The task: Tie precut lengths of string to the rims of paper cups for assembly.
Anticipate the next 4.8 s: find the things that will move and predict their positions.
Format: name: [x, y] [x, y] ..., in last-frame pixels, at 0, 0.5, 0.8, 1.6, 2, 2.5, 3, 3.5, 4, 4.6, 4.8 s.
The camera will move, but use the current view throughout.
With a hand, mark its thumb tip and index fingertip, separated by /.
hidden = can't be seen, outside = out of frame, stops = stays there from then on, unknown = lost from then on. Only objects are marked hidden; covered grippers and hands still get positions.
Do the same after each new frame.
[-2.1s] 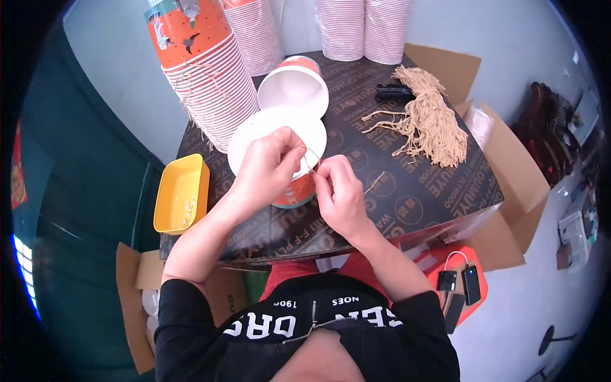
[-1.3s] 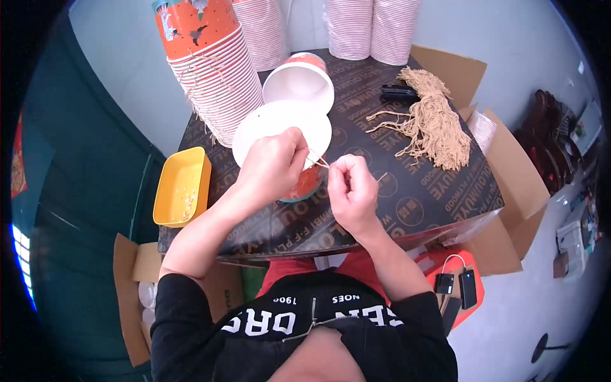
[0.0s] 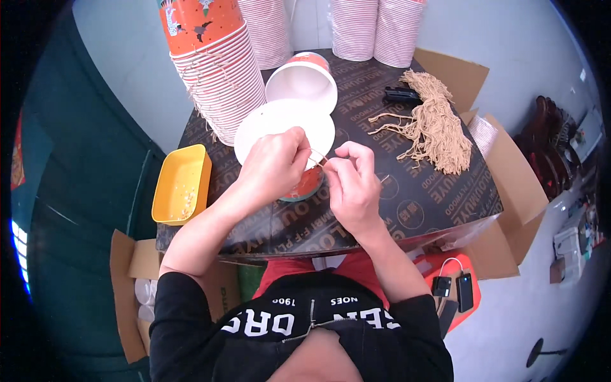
orange paper cup: [286, 146] [287, 148] [287, 147] [286, 147] [287, 147] [285, 148] [283, 149] [312, 195] [318, 165] [307, 141] [311, 137]
length of tan string: [318, 160] [319, 166] [316, 168] [322, 162] [323, 165] [332, 175] [314, 159] [349, 150] [353, 118] [305, 105] [317, 104]
left hand: [306, 151]/[300, 152] [304, 152]/[299, 153] [303, 165]/[301, 161] [314, 167]/[310, 161] [318, 169]/[315, 166] [299, 161]/[297, 159] [300, 147]/[303, 144] [239, 200]/[271, 176] [269, 193]/[278, 196] [305, 155]/[312, 132] [323, 191]/[337, 181]
right hand: [327, 169]/[330, 162] [328, 174]/[332, 171] [326, 167]/[329, 165] [326, 158]/[318, 162] [331, 160]/[317, 163] [355, 173]/[353, 164] [315, 175]/[317, 146] [353, 164]/[354, 172] [370, 120]/[372, 121] [325, 109]/[321, 109] [336, 110]/[332, 107]

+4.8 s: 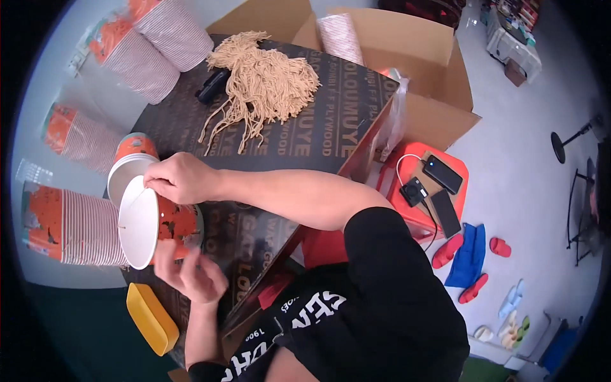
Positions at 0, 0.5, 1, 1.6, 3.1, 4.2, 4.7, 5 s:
orange paper cup: [158, 223] [159, 223] [157, 223] [149, 222] [140, 224] [140, 224] [146, 224] [145, 230]
length of tan string: [136, 199] [139, 205] [139, 205] [143, 209] [156, 174] [154, 209] [157, 195] [158, 201]
left hand: [198, 257]/[191, 247] [238, 254]/[241, 247] [242, 247]/[244, 243] [247, 250]/[251, 245] [204, 210]/[214, 207] [143, 231]/[144, 231] [157, 246]/[153, 244] [164, 249]/[161, 250]
right hand: [151, 185]/[149, 184] [154, 195]/[155, 191] [156, 197]/[156, 193] [165, 196]/[160, 195] [172, 128]/[154, 171] [172, 207]/[167, 205] [170, 189]/[166, 188] [175, 198]/[168, 199]

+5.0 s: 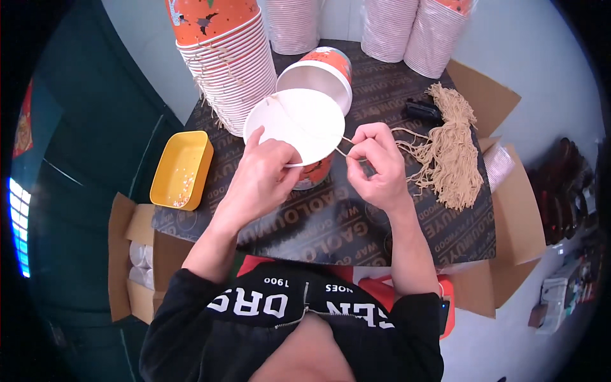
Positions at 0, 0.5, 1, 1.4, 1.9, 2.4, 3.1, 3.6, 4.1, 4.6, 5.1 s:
length of tan string: [342, 143] [332, 153] [332, 154] [331, 154] [331, 141] [337, 138] [344, 143] [353, 139] [358, 146] [352, 142] [344, 149]
left hand: [295, 168]/[293, 167] [292, 170]/[288, 167] [295, 171]/[289, 168] [296, 166]/[292, 161] [316, 153]/[323, 150] [315, 147]/[307, 152] [339, 147]/[334, 154] [343, 160]/[343, 161] [347, 162]/[344, 162] [343, 157]/[339, 159] [340, 153]/[338, 149]
right hand: [354, 159]/[355, 156] [343, 169]/[347, 167] [342, 167]/[349, 166] [340, 165]/[347, 166] [334, 162]/[343, 162] [338, 159]/[342, 155] [351, 154]/[346, 149] [357, 144]/[356, 142] [363, 139]/[362, 134] [352, 148]/[356, 146] [345, 154]/[348, 154]

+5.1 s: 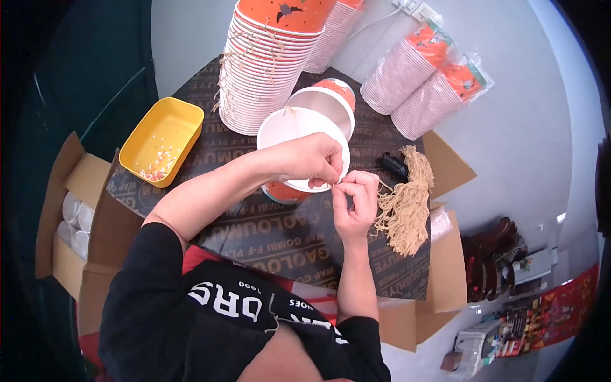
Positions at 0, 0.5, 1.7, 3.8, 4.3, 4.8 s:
length of tan string: [338, 181] [339, 175] [325, 178] stops
left hand: [334, 184]/[333, 179] [335, 180]/[336, 176] [329, 160]/[323, 160] [326, 177]/[327, 176] [326, 181]/[330, 179] [325, 180]/[325, 177]

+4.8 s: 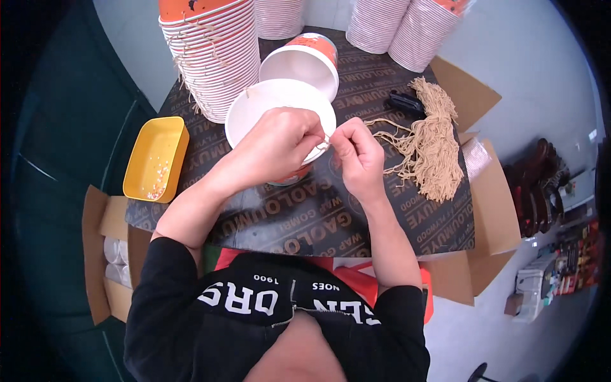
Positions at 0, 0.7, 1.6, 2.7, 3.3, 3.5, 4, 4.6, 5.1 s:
orange paper cup: [281, 129] [288, 130] [158, 143] outside outside stops
length of tan string: [326, 141] [342, 124] [213, 214] hidden hidden hidden hidden hidden hidden
orange paper cup: [299, 68] [299, 68] [299, 68] [299, 68] [299, 79] [299, 80] [306, 87] [295, 86] [300, 82]
left hand: [313, 141]/[313, 138] [264, 119]/[244, 126] [121, 124]/[113, 138] outside [300, 48]/[307, 43] [297, 50]/[307, 44] [305, 61]/[312, 56] [290, 59]/[305, 48] [282, 58]/[295, 43]
right hand: [333, 136]/[335, 143] [366, 114]/[356, 118] [356, 113]/[350, 116] [338, 126]/[337, 129] stops

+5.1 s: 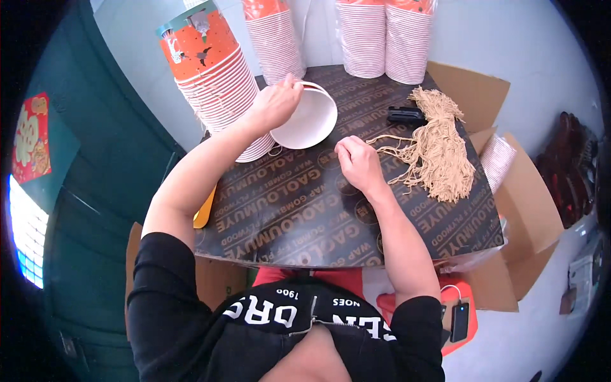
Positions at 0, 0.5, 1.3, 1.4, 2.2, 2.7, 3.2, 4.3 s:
orange paper cup: [304, 118] [302, 121] [303, 125] [304, 127] [301, 134] [291, 148] stops
short stack of orange paper cups: [314, 88] [305, 86] [305, 88] [306, 89] [297, 97] stops
left hand: [283, 101]/[290, 86] [283, 100]/[286, 94] [287, 103]/[292, 95] [286, 106]/[291, 98] [261, 123]/[272, 110] [244, 132]/[248, 125] [256, 152]/[260, 145] [264, 162]/[266, 154]
right hand: [340, 146]/[340, 149] [340, 147]/[341, 150] [340, 152]/[341, 154] [339, 152]/[341, 154] [380, 124]/[378, 127] [395, 133]/[396, 134] [408, 144]/[408, 145] [421, 164]/[419, 164]

